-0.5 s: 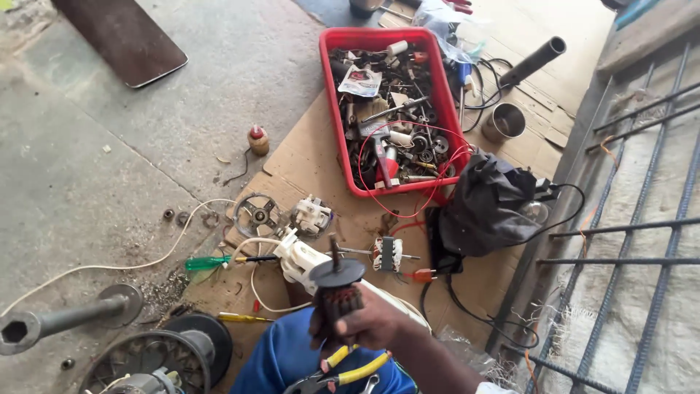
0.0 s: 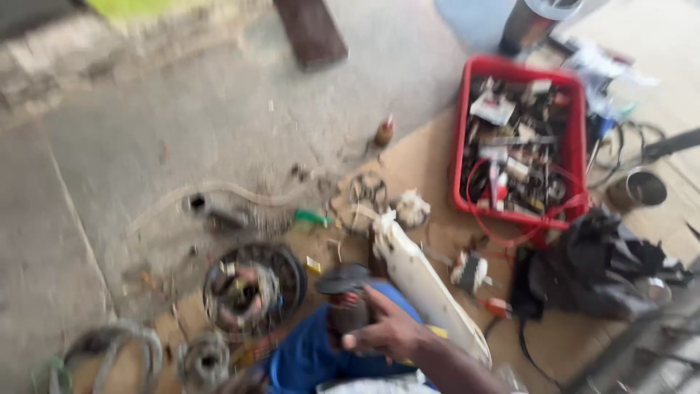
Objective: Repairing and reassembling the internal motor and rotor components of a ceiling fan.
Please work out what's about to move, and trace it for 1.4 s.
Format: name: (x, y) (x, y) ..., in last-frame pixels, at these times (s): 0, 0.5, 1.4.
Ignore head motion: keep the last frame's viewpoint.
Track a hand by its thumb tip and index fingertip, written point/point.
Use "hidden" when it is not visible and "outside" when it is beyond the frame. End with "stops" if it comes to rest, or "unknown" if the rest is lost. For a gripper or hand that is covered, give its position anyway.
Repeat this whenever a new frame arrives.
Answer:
dark motor rotor with shaft: (346, 303) (465, 258) hidden
white plastic gearbox housing: (411, 208) (411, 208) (397, 193)
right hand: (351, 346)/(333, 300) (455, 271)/(449, 257) (393, 221)/(402, 193)

